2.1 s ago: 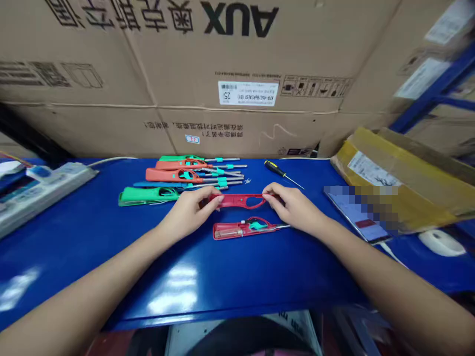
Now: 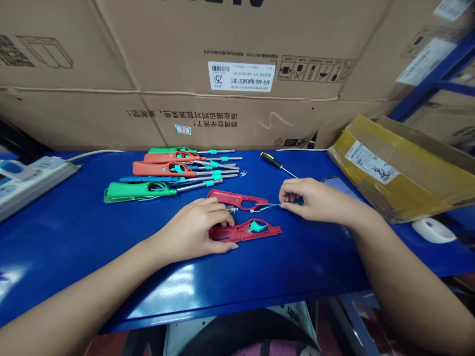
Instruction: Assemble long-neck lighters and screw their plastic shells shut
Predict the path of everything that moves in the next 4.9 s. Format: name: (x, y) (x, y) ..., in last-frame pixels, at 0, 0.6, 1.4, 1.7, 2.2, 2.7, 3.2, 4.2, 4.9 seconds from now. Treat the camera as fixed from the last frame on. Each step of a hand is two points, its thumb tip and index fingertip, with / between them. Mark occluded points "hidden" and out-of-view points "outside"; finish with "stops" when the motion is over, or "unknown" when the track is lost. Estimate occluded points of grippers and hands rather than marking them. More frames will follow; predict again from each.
red lighter cover shell: (237, 200) (237, 200) (237, 198) (233, 193) (229, 187) (233, 191) stops
turquoise lighter trigger: (257, 227) (254, 226) (253, 218) (253, 218) (253, 218) (253, 218) (253, 218) (253, 218) (249, 209)
metal lighter neck with wired igniter: (291, 204) (309, 207) (300, 210) (291, 202) (294, 202) (317, 200) (317, 200) (284, 205) (310, 200)
left hand: (236, 246)/(231, 230) (236, 245)/(234, 231) (214, 202)/(217, 199) (216, 203)/(216, 203) (213, 200)/(213, 200) (212, 202)/(217, 203) (221, 210)/(225, 205) (225, 212)/(230, 212) (236, 249)/(236, 233)
right hand: (283, 206)/(284, 207) (262, 228)/(263, 231) (293, 220)/(295, 213) (279, 206)/(284, 205) (283, 208)/(285, 206) (264, 201)/(260, 195) (257, 207)/(252, 191) (261, 208)/(263, 206) (254, 215)/(260, 215)

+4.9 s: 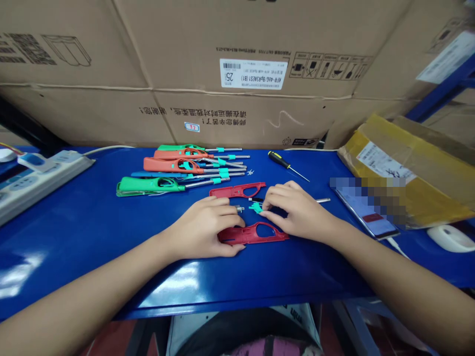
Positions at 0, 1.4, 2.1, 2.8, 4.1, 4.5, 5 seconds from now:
turquoise lighter trigger: (256, 208) (283, 184) (291, 199) (295, 209) (265, 226) stops
metal lighter neck with wired igniter: (319, 201) (293, 205) (295, 210) (316, 229) (294, 227) stops
left hand: (242, 247)/(242, 231) (260, 197)/(259, 197) (254, 200)/(259, 199) (272, 213)/(277, 210) (254, 229)/(265, 225) (255, 225)/(263, 225) (254, 225)/(259, 225)
right hand: (260, 214)/(266, 214) (284, 190)/(280, 184) (298, 204)/(290, 199) (301, 215)/(296, 214) (268, 233)/(258, 228) (267, 232)/(261, 223) (265, 233)/(260, 229)

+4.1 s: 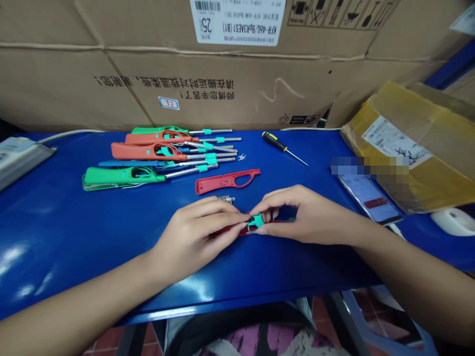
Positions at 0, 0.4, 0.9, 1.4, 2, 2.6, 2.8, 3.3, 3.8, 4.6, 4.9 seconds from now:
turquoise lighter trigger: (256, 221) (255, 219) (254, 222) (250, 219) (248, 220) (250, 222) (251, 222) (251, 224) (250, 228) (256, 228) (255, 228)
left hand: (242, 226)/(254, 222) (243, 222)/(252, 222) (242, 222)/(249, 220) (243, 240)/(245, 223) (238, 236)/(244, 224) (240, 233)/(243, 223) (240, 233)/(244, 223) (242, 236)/(246, 227) (241, 241)/(245, 217) (243, 229)/(251, 223) (245, 227)/(251, 223)
right hand: (259, 230)/(247, 224) (257, 229)/(251, 219) (255, 231)/(250, 224) (254, 225)/(251, 219) (251, 227)/(248, 222) (262, 227)/(265, 236) (262, 226)/(268, 234) (256, 228)/(259, 226) (252, 229)/(253, 218) (254, 227)/(253, 223) (253, 222)/(253, 222)

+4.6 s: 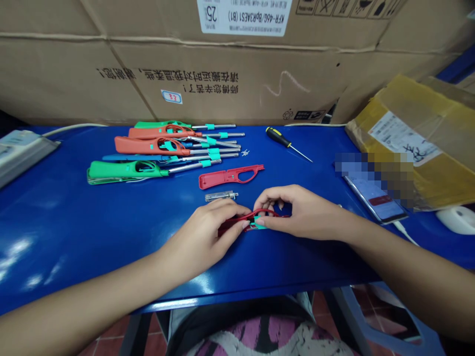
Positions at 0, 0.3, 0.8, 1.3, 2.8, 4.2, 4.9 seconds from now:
red lighter base shell: (245, 219) (244, 218) (246, 216) (246, 213) (243, 210) stops
turquoise lighter trigger: (260, 222) (259, 223) (258, 219) (255, 215) (250, 207) stops
metal lighter neck with wired igniter: (289, 215) (288, 214) (291, 214) (289, 213) (286, 205) (296, 202) (295, 201)
left hand: (247, 223)/(255, 218) (249, 221)/(255, 218) (246, 217)/(253, 215) (244, 216)/(250, 211) (240, 206)/(248, 201) (237, 207)/(255, 202) (241, 207)/(257, 200)
right hand: (258, 222)/(257, 218) (257, 217)/(257, 217) (267, 223)/(259, 217) (263, 216)/(258, 214) (268, 211)/(270, 210) (285, 206)/(290, 213) (272, 209)/(279, 204)

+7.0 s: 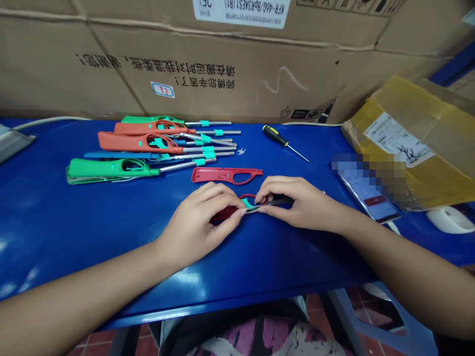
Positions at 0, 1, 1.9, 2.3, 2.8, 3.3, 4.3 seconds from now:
left hand: (243, 211)/(246, 210) (242, 212)/(245, 209) (242, 211)/(246, 214) (242, 212)/(245, 214) (243, 215)/(248, 215) (241, 221)/(245, 214) (242, 211)/(244, 197)
right hand: (260, 210)/(258, 208) (279, 205)/(272, 198) (264, 209)/(267, 210) (265, 207)/(267, 210) (263, 210)/(267, 209) (265, 204)/(267, 204) (266, 208)/(264, 208)

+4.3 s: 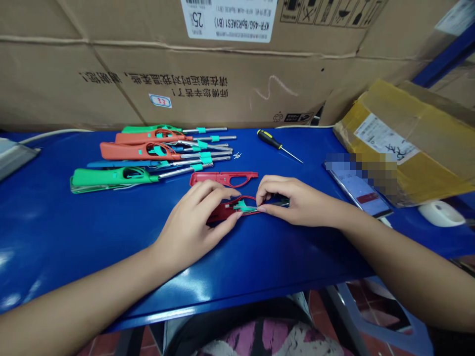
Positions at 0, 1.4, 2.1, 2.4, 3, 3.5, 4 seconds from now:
clear gas tank: (224, 191) (224, 191) (224, 191) (224, 191) (224, 191) (220, 193) (215, 195)
left hand: (237, 212)/(239, 199) (241, 219)/(248, 200) (240, 217)/(247, 198) (240, 215)/(244, 197) (239, 216)/(244, 200) (240, 216)/(242, 203) (234, 207)/(233, 190)
right hand: (260, 209)/(259, 209) (274, 209)/(278, 211) (274, 204)/(270, 211) (272, 204)/(266, 207) (260, 204)/(265, 203) (261, 203)/(264, 204) (247, 204)/(238, 197)

